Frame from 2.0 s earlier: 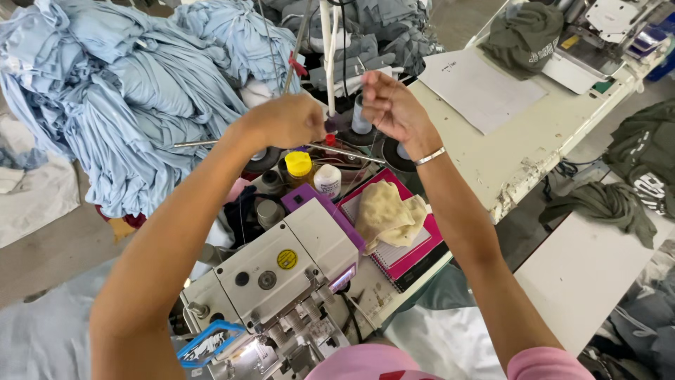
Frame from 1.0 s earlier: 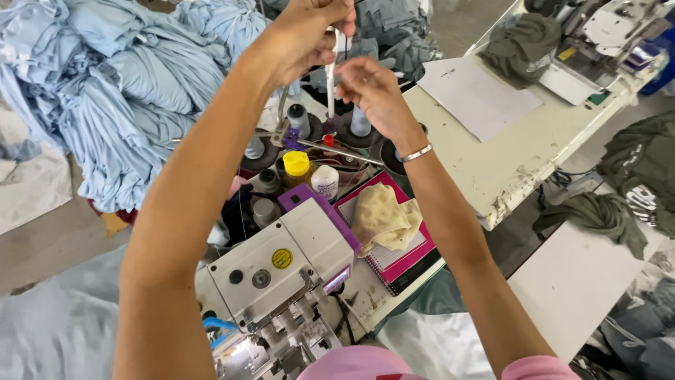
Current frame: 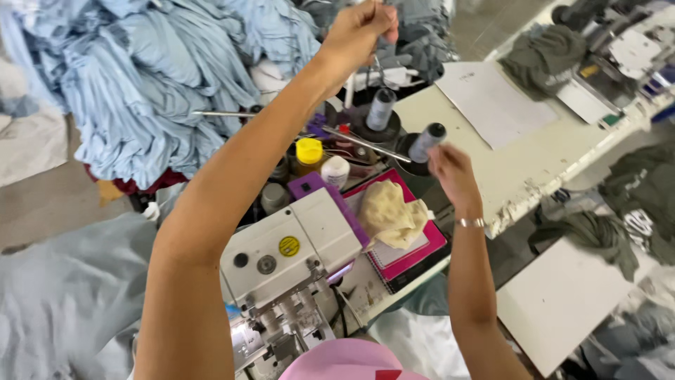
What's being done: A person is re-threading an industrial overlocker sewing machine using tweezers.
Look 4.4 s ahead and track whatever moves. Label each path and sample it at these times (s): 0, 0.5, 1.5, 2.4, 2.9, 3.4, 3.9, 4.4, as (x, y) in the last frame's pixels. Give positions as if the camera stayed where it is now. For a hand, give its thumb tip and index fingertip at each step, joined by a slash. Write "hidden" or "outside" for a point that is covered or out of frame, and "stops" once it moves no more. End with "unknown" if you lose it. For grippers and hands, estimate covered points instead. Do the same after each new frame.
thin pale sewing thread: (411, 90) (430, 143) (407, 72) (402, 93) (406, 96) (400, 102) (404, 106) (391, 97)
left hand: (391, 10)/(390, 38) (426, 72)/(424, 79) (403, 69)/(399, 59) (397, 88)/(390, 100) (403, 98)/(398, 82) (398, 96)/(389, 112) (402, 102)/(405, 100) (383, 88)/(381, 102)
right hand: (434, 150)/(437, 166) (435, 218)/(433, 215) (405, 76)/(411, 71) (410, 95)/(409, 89) (407, 101)/(406, 98) (406, 105)/(404, 102) (404, 110)/(401, 107) (396, 104)/(396, 102)

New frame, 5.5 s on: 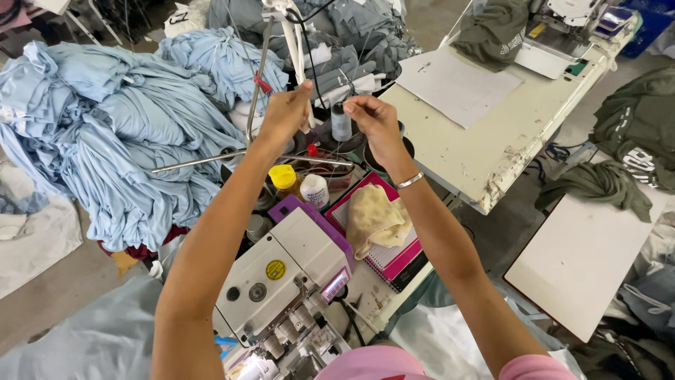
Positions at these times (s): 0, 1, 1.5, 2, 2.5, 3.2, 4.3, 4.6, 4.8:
thin pale sewing thread: (328, 99) (324, 81) (317, 70) (319, 77) (319, 76) outside outside outside outside
left hand: (309, 85)/(312, 121) (318, 83)/(323, 93) (308, 68)/(311, 79) (314, 74)/(319, 84) (313, 79)/(315, 89) (296, 29)/(299, 34) outside outside outside
right hand: (344, 106)/(343, 104) (325, 76)/(323, 78) (328, 60)/(327, 66) (319, 74)/(317, 71) (321, 72)/(320, 72) outside outside outside outside

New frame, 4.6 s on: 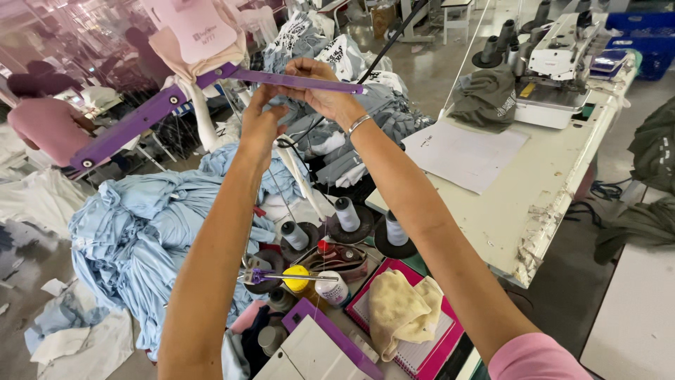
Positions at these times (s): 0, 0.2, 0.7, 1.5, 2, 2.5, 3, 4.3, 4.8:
thin pale sewing thread: (277, 89) (279, 87) (281, 89) (302, 122) (281, 79) (278, 71) (282, 68) stops
left hand: (283, 107)/(280, 80) (286, 108)/(282, 80) (271, 94)/(271, 89) (288, 173)/(295, 164) (274, 106)/(270, 89) (274, 94)/(280, 83) (264, 93)/(267, 79) (270, 82)/(266, 78) (275, 88)/(277, 84)
right hand: (284, 74)/(287, 75) (286, 79)/(291, 74) (286, 68)/(292, 74) (312, 79)/(308, 79) (297, 70)/(296, 69) (290, 71)/(287, 69) (296, 66)/(303, 74) (294, 68)/(285, 71) (300, 68)/(292, 74)

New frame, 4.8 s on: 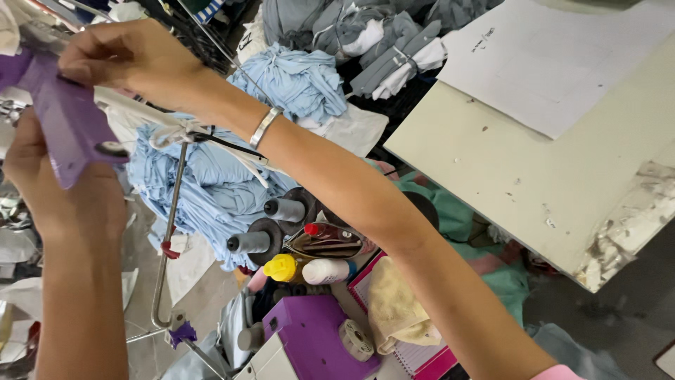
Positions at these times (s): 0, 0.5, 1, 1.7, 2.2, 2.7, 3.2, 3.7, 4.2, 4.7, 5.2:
thin pale sewing thread: (62, 74) (65, 73) (67, 70) (73, 70) (76, 70) (71, 71) (96, 121) (11, 242) outside (78, 334) outside
left hand: (71, 106)/(72, 97) (89, 116)/(79, 92) (72, 116)/(69, 94) (46, 104)/(57, 78) (38, 110)/(55, 76) (95, 106)/(89, 110) (84, 119)/(83, 123) (4, 247)/(6, 248) outside (73, 329)/(70, 337) outside
right hand: (63, 76)/(67, 85) (72, 66)/(77, 75) (75, 59)/(91, 71) (81, 39)/(101, 54) (81, 54)/(96, 68) (74, 74)/(67, 70) (149, 119)/(117, 58) (239, 217)/(231, 199) (333, 347)/(331, 321) outside (286, 379)/(277, 379)

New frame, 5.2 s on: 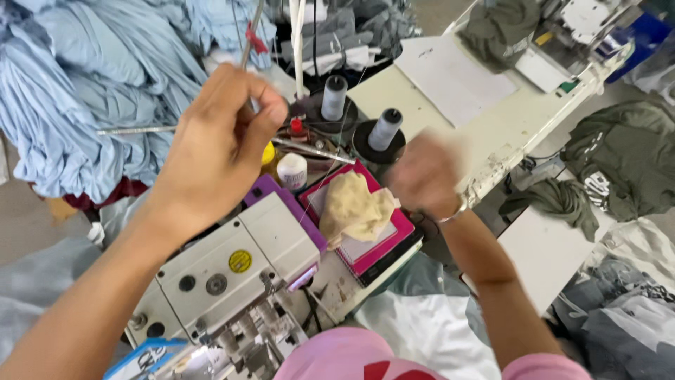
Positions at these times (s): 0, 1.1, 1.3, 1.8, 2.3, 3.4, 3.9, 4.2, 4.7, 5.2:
thin pale sewing thread: (284, 108) (235, 149) (234, 152) (237, 153) (226, 166) (236, 175) (238, 177) stops
black power cable: (314, 21) (314, 21) (314, 21) (314, 21) (314, 21) (314, 21) (314, 21) (314, 21) outside outside
left hand: (273, 110)/(271, 117) (230, 151)/(229, 149) (231, 153)/(228, 149) (230, 151)/(230, 151) (220, 166)/(221, 168) (231, 178)/(235, 175) (233, 180)/(237, 177) (237, 181)/(239, 179) stops
right hand: (392, 172)/(394, 166) outside (404, 68)/(398, 53) (308, 22)/(305, 23) (303, 27)/(305, 30) outside outside outside outside outside

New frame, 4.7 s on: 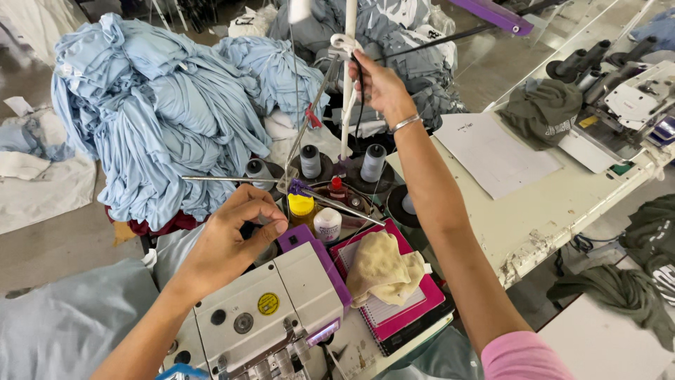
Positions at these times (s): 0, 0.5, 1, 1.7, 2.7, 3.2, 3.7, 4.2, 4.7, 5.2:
thin pale sewing thread: (287, 223) (288, 222) (281, 222) (290, 215) (281, 219) (279, 218) (279, 217) (278, 220) (278, 222) (287, 243)
black power cable: (361, 65) (377, 55) (379, 47) (379, 53) (376, 56) (376, 51) (371, 36) stops
left hand: (283, 225)/(285, 223) (285, 224)/(285, 222) (278, 224)/(280, 222) (286, 217)/(289, 216) (277, 219)/(280, 219) (276, 219)/(278, 220) (275, 217)/(277, 219) (275, 218)/(277, 221) (276, 222)/(276, 225) (285, 242)/(283, 245)
right hand: (353, 54)/(349, 66) (350, 53)/(357, 53) (354, 55)/(352, 43) (363, 50)/(363, 58) (363, 48)/(360, 48) (361, 47)/(358, 49) (359, 45)/(358, 43) (365, 48)/(356, 49) (361, 45)/(353, 43) (362, 49)/(356, 42)

